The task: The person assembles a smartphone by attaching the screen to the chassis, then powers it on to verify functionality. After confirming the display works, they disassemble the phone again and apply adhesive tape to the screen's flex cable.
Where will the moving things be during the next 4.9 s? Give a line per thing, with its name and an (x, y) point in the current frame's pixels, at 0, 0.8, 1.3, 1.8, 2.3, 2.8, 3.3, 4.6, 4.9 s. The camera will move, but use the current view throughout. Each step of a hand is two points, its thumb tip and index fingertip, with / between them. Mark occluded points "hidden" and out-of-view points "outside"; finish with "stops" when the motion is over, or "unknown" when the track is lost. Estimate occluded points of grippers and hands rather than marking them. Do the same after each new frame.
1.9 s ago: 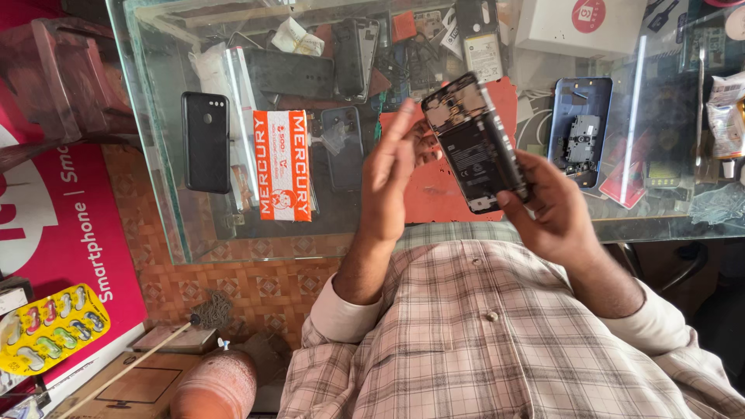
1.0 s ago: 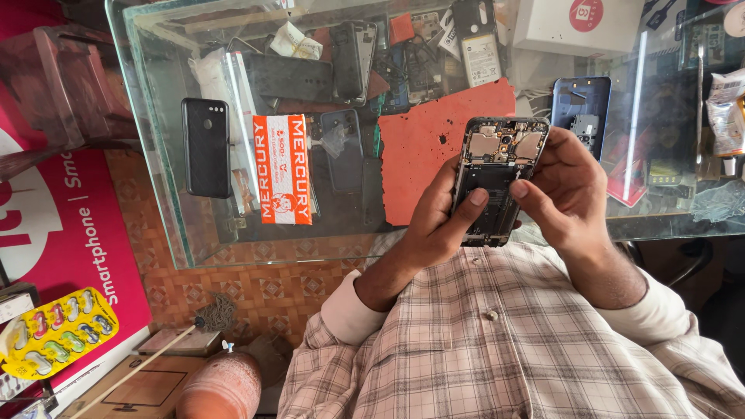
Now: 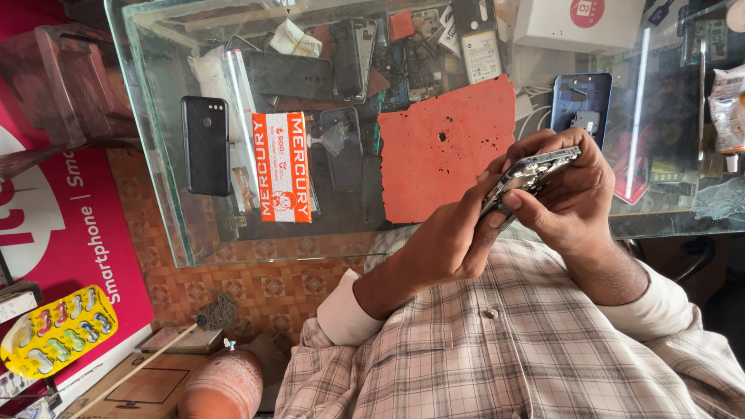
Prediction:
opened smartphone with printed screen film: (524, 180) (523, 182) (525, 182) (511, 186) (511, 202) (512, 194) (485, 187) (458, 149) (458, 162)
left hand: (501, 218)/(501, 168) (499, 220)/(497, 168) (501, 220)/(502, 177) (478, 203)/(488, 187) (478, 214)/(493, 193) (481, 207)/(489, 193) (457, 176)/(473, 163) (388, 144)/(427, 111) (423, 148)/(420, 102)
right hand: (512, 195)/(543, 154) (513, 204)/(540, 160) (506, 197)/(538, 164) (491, 203)/(523, 166) (486, 222)/(519, 186) (487, 208)/(520, 177) (503, 180)/(500, 138) (455, 229)/(458, 165) (471, 199)/(467, 161)

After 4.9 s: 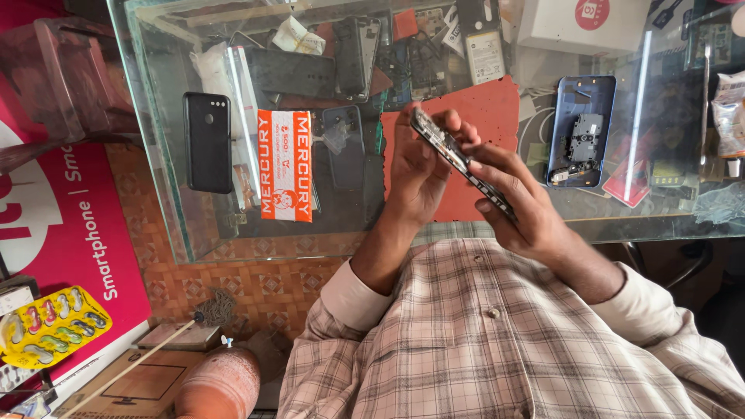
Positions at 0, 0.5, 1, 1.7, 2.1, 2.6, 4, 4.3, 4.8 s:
opened smartphone with printed screen film: (461, 163) (462, 179) stops
left hand: (426, 148)/(424, 102) (458, 155)/(449, 142) (462, 151)/(452, 136) stops
right hand: (474, 201)/(471, 162) (490, 176)/(487, 175) stops

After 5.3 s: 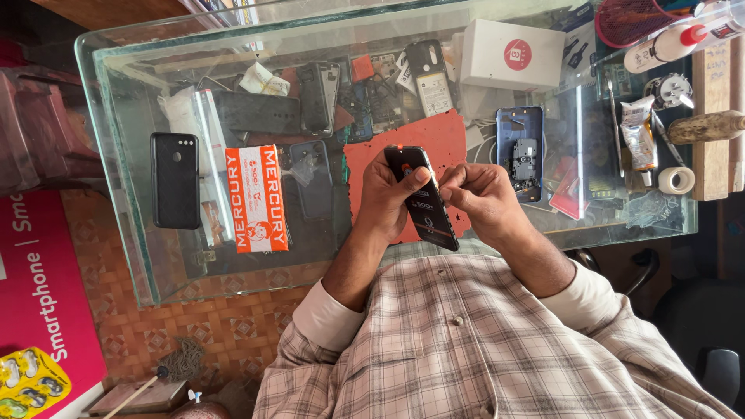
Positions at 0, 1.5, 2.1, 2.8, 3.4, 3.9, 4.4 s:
right hand: (446, 193)/(448, 196) (447, 199)/(450, 202) (447, 197)/(450, 201) (446, 195)/(450, 200) (446, 195)/(451, 199) (447, 195)/(452, 199) (463, 189)/(452, 186)

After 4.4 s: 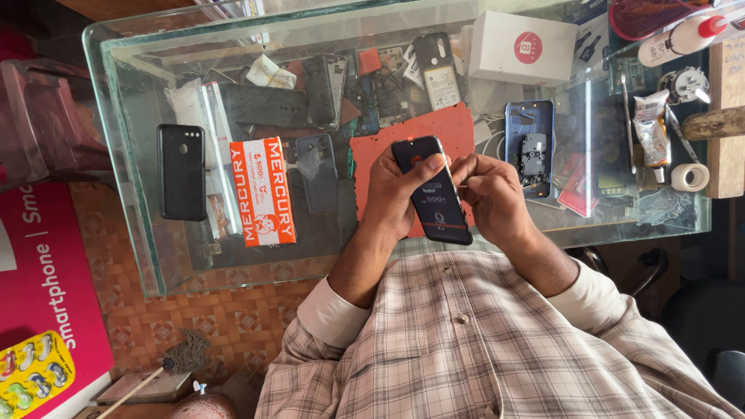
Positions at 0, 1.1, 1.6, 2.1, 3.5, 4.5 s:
opened smartphone with printed screen film: (433, 191) (410, 158) (404, 141) (412, 62) (403, 50) (407, 46)
red work mat: (416, 172) (426, 177) (420, 143) stops
left hand: (436, 158)/(431, 154) (397, 128)/(395, 116) (392, 103)/(389, 93) (407, 25)/outside (355, 12)/(403, 7) (377, 24)/outside
right hand: (469, 185)/(458, 182) (443, 230)/(449, 175) (433, 209)/(436, 154) (467, 5)/(423, 45) (424, 79)/(419, 27) (427, 74)/(413, 39)

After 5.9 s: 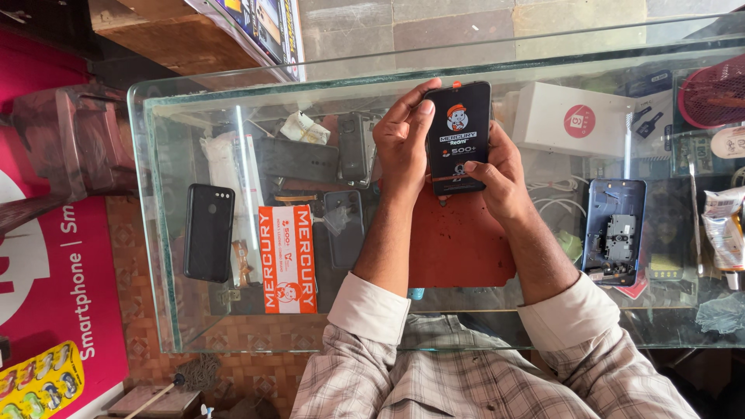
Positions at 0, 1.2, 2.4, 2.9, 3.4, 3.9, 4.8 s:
opened smartphone with printed screen film: (458, 139) (457, 138) (458, 126) (459, 124) (463, 125) stops
left hand: (428, 104)/(431, 83) (442, 109)/(436, 84) (434, 100)/(427, 72) (441, 102)/(430, 70) (421, 96)/(432, 71) (417, 93)/(435, 73) (426, 111)/(444, 74)
right hand: (469, 166)/(462, 131) (495, 144)/(457, 124) (475, 151)/(466, 129) (470, 148)/(463, 126) (515, 123)/(469, 123) (478, 139)/(469, 130) (501, 140)/(467, 121)

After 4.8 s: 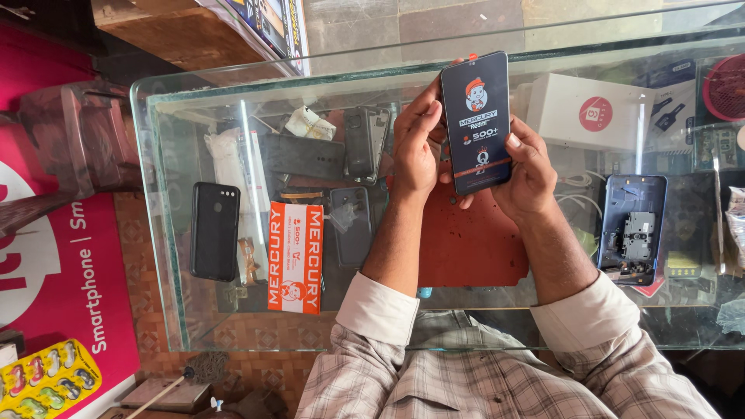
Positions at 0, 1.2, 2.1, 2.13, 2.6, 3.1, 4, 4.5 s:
opened smartphone with printed screen film: (477, 123) (488, 119) (472, 113) (472, 113) (472, 114) (471, 114) (458, 123) (460, 121)
left hand: (434, 107)/(453, 66) (472, 107)/(473, 57) (441, 88)/(447, 44) (441, 88)/(447, 45) (456, 96)/(447, 47) (451, 95)/(451, 48) (455, 119)/(422, 60) (462, 114)/(422, 55)
right hand: (513, 136)/(478, 116) (484, 175)/(478, 113) (490, 175)/(466, 127) (489, 175)/(466, 127) (488, 176)/(468, 129) (482, 177)/(466, 137) (491, 160)/(457, 142) (484, 162)/(459, 137)

